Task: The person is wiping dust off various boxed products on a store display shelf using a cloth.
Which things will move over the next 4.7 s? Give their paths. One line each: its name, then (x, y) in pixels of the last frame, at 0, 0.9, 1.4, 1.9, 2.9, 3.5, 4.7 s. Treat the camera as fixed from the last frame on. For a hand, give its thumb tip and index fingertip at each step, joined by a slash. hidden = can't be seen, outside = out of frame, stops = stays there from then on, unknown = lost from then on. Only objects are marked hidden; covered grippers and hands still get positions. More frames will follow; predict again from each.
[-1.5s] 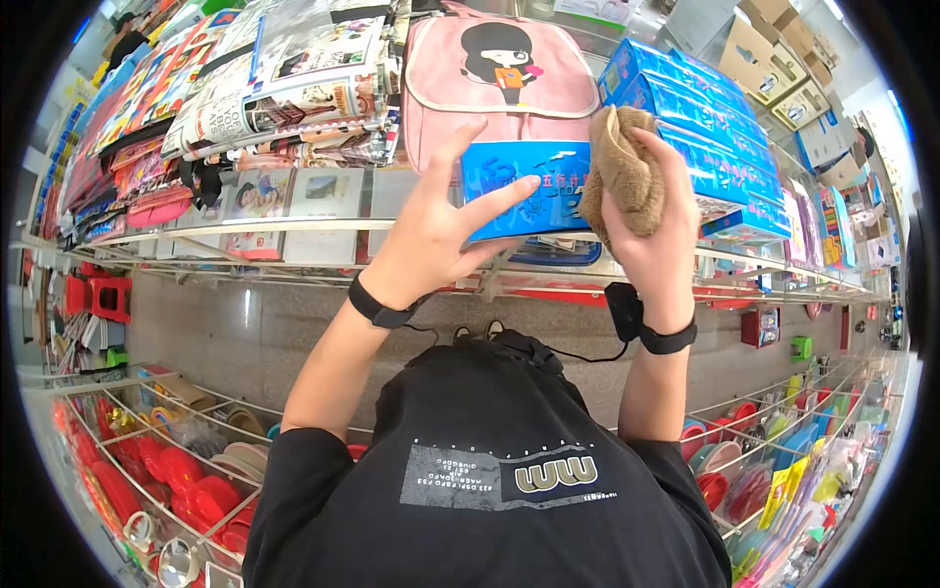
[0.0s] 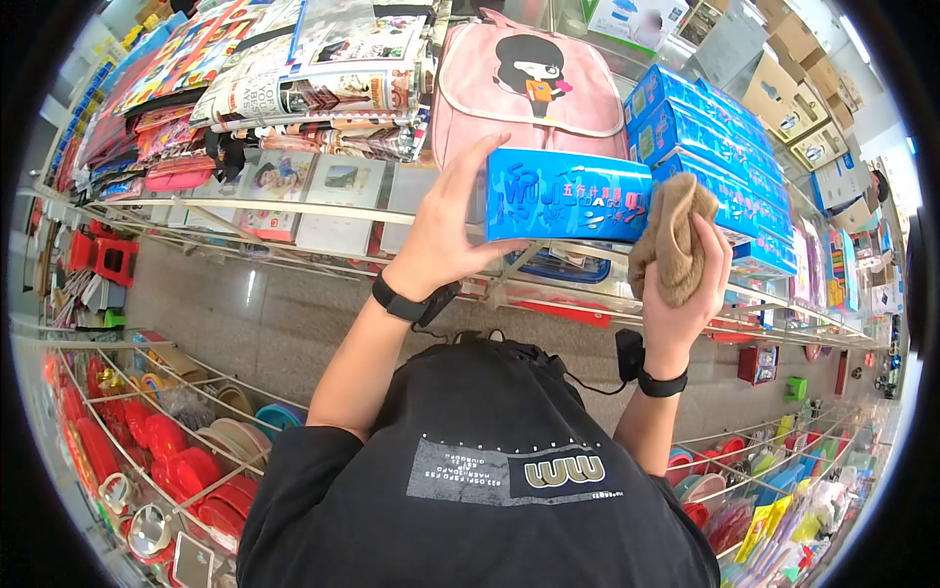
blue toy box with cartoon children: (567, 196) (556, 199) (561, 193) (550, 187) (547, 174) (556, 172) (568, 190)
brown cleaning cloth: (673, 238) (635, 281) (610, 269) (642, 215) (607, 173) (505, 209) (631, 285)
left hand: (516, 238)/(498, 133) (502, 191)/(484, 105) (508, 175)/(503, 112) (493, 165)/(497, 116) (494, 150)/(497, 112) (493, 150)/(497, 112) (508, 166)/(512, 120)
right hand: (659, 262)/(693, 215) (623, 296)/(657, 234) (592, 279)/(638, 226) (633, 240)/(658, 172) (596, 203)/(617, 137) (523, 251)/(511, 174) (624, 297)/(650, 248)

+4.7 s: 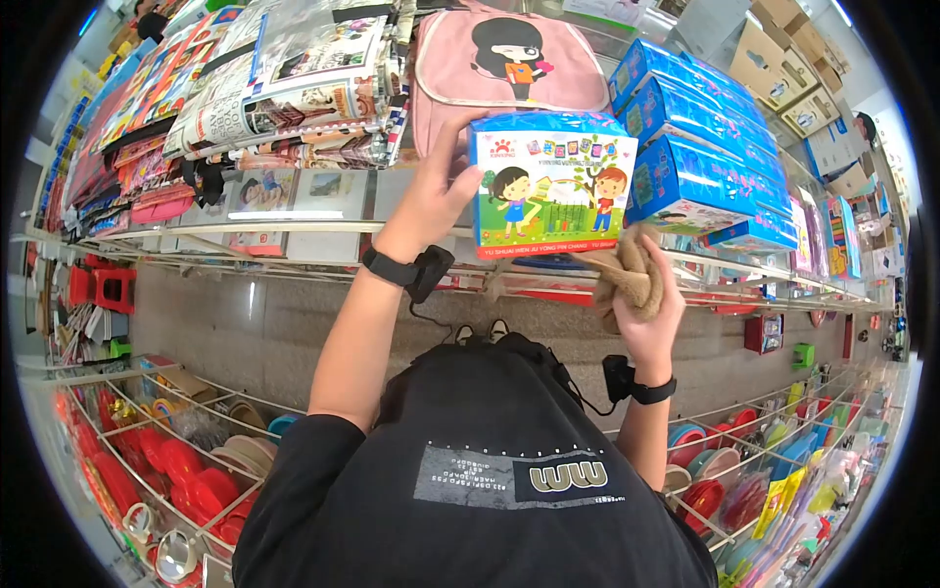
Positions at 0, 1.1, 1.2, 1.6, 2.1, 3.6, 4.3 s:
blue toy box with cartoon children: (551, 185) (550, 172) (558, 161) (564, 178) (561, 186) (564, 173) (571, 170)
brown cleaning cloth: (626, 276) (630, 292) (624, 292) (612, 308) (616, 310) (540, 256) (529, 241)
left hand: (484, 167)/(485, 116) (485, 167)/(465, 72) (498, 173)/(477, 62) (506, 201)/(509, 99) (533, 187)/(527, 101) (532, 181)/(536, 104) (529, 174)/(528, 100)
right hand: (619, 290)/(643, 237) (633, 309)/(623, 271) (625, 313)/(621, 269) (607, 326)/(617, 273) (606, 331)/(629, 251) (561, 299)/(536, 238) (552, 288)/(525, 218)

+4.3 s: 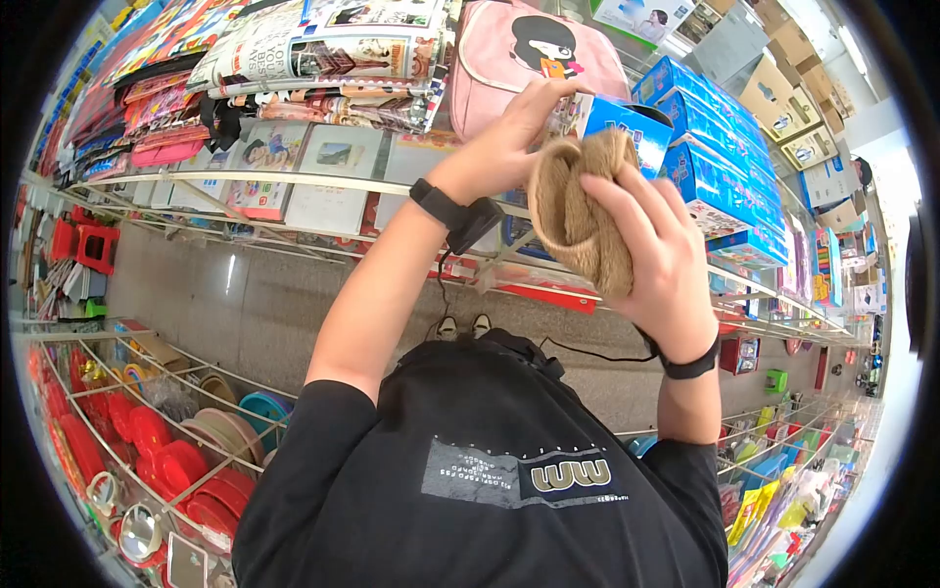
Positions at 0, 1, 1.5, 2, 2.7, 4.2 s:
blue toy box with cartoon children: (614, 154) (573, 165) (531, 155) (596, 175) (579, 166) (579, 166)
brown cleaning cloth: (583, 206) (607, 268) (558, 263) (644, 271) (661, 228) (572, 193)
left hand: (576, 152)/(583, 88) (552, 150)/(558, 76) (505, 173)/(496, 84) (558, 149)/(553, 81) (526, 142)/(525, 98) (517, 178)/(525, 107)
right hand: (594, 255)/(589, 182) (600, 304)/(615, 227) (561, 306)/(569, 221) (635, 280)/(667, 233) (647, 240)/(694, 205) (563, 234)/(587, 168)

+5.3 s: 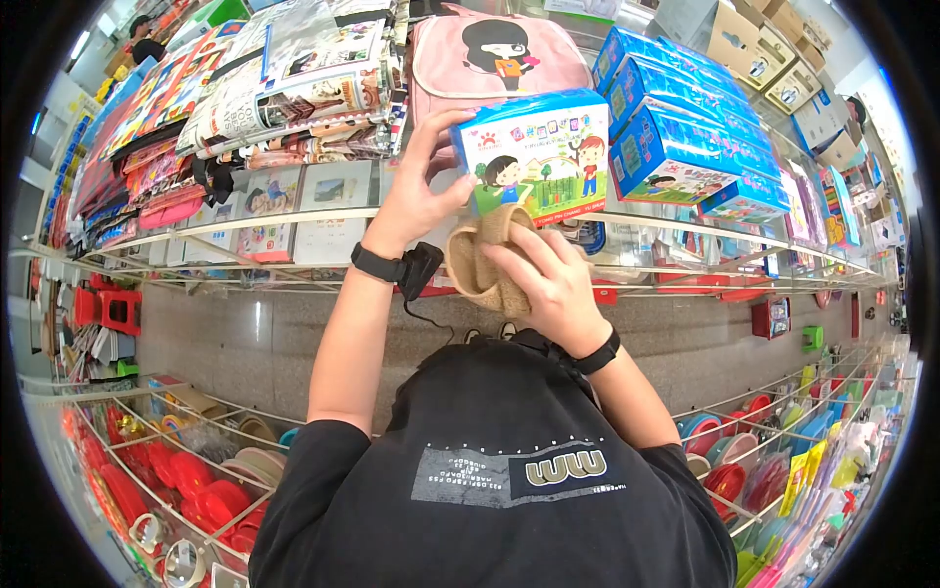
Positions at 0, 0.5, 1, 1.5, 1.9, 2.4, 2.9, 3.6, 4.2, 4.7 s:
blue toy box with cartoon children: (535, 159) (538, 165) (538, 163) (510, 160) (545, 175) (573, 147) (578, 150) (556, 148) (556, 137) (549, 161)
brown cleaning cloth: (492, 260) (610, 242) (605, 241) (616, 235) (633, 252) (628, 246) (617, 251) (671, 127) (583, 234) (547, 115)
left hand: (473, 181)/(466, 114) (475, 184)/(471, 118) (498, 187)/(465, 119) (476, 175)/(422, 118) (496, 185)/(441, 112) (524, 182)/(500, 71) (575, 187)/(533, 68) (530, 164)/(507, 77) (533, 155)/(512, 76) (520, 145)/(513, 75)
right hand: (510, 282)/(492, 244) (600, 249)/(622, 204) (593, 250)/(609, 204) (612, 251)/(617, 200) (625, 265)/(617, 186) (616, 256)/(620, 184) (607, 267)/(609, 190) (655, 158)/(682, 87) (600, 254)/(588, 214) (566, 150)/(547, 82)

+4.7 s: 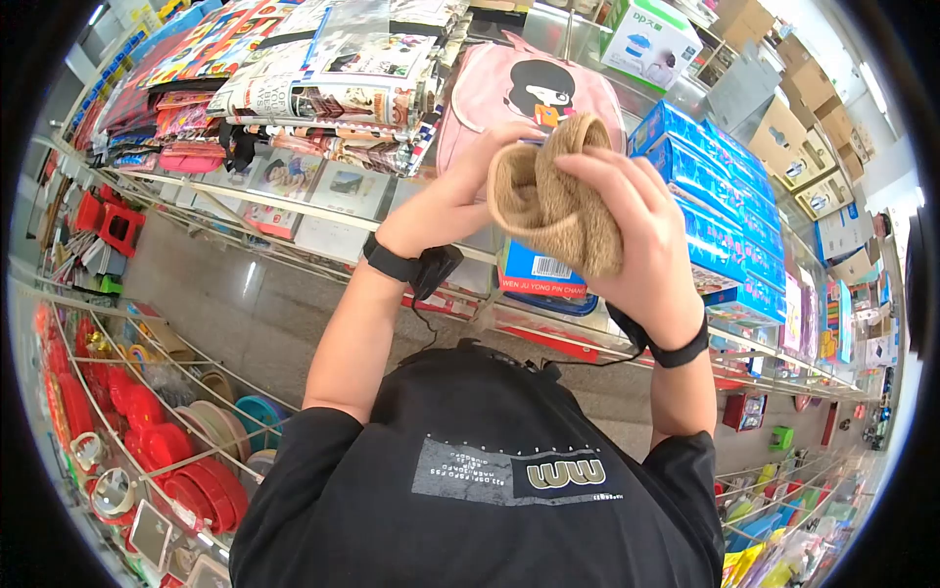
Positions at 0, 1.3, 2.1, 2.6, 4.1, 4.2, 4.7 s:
blue toy box with cartoon children: (551, 232) (563, 206) (533, 218) (486, 203) (508, 205) stops
brown cleaning cloth: (555, 194) (524, 289) (601, 275) (522, 264) (550, 275) (549, 274) (543, 279)
left hand: (527, 209)/(540, 136) (521, 225)/(542, 140) (486, 204)/(514, 133) (458, 225)/(454, 132) (448, 226)/(465, 162) (451, 224)/(466, 160) (460, 210)/(465, 164)
right hand: (566, 231)/(563, 163) (552, 312)/(530, 277) (580, 293)/(616, 225) (507, 295)/(522, 220) (549, 285)/(581, 203) (550, 285)/(584, 202) (541, 291)/(588, 201)

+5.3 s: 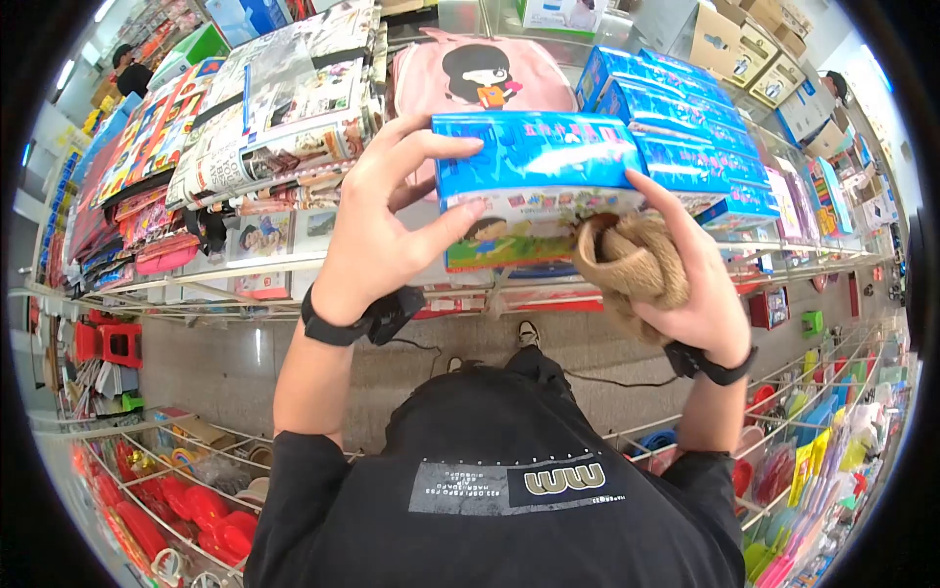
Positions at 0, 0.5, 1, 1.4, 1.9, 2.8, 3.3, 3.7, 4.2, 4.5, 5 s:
blue toy box with cartoon children: (538, 185) (714, 65) outside (620, 18) (619, 34) stops
brown cleaning cloth: (632, 269) (810, 150) (754, 45) (699, 40) (690, 48) (693, 63) (774, 134) (788, 266) (767, 259) (760, 258) (779, 264)
slim blue toy box: (739, 209) (739, 209) (739, 209) (739, 209) (739, 209) (739, 209) (739, 209) (739, 209) (739, 209) (739, 209) (767, 227)
left hand: (470, 207)/(471, 145) (694, 70)/(687, 15) outside (591, 15)/outside (595, 36)/(588, 5) (576, 42)/(586, 1) (672, 98)/(695, 67) (724, 189)/(738, 179) (712, 243)/(712, 225) (711, 240)/(708, 219) (749, 257)/(748, 218)
right hand: (637, 296)/(632, 178) (820, 164)/(786, 66) (764, 48)/(739, 14) (702, 35)/(679, 22) (690, 39)/(672, 38) (695, 61)/(676, 42) (771, 143)/(767, 99) (777, 270)/(795, 256) (763, 265)/(777, 214) (757, 271)/(762, 211) (778, 270)/(785, 225)

